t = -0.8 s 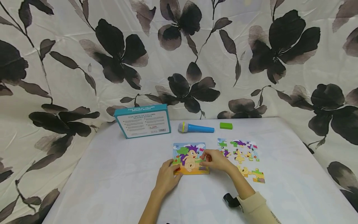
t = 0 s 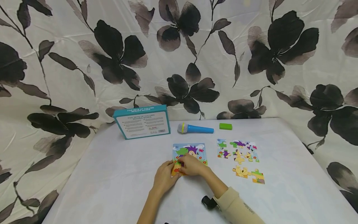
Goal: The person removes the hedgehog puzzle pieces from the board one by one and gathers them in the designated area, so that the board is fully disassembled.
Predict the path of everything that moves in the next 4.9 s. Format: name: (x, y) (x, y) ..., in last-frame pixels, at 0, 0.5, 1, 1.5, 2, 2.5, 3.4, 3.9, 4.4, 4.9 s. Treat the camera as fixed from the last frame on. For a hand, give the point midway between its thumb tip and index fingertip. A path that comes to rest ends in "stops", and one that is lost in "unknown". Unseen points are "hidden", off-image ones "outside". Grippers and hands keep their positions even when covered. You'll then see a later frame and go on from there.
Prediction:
corner puzzle piece with red apple: (177, 169) (177, 169) (177, 169) (177, 169) (177, 169) (177, 168) (179, 167) (208, 168) (224, 169) (223, 169)
right hand: (173, 165) (173, 165) (174, 166) (174, 167) (174, 166) (174, 164) (176, 160) (201, 160) (218, 162) (216, 169)

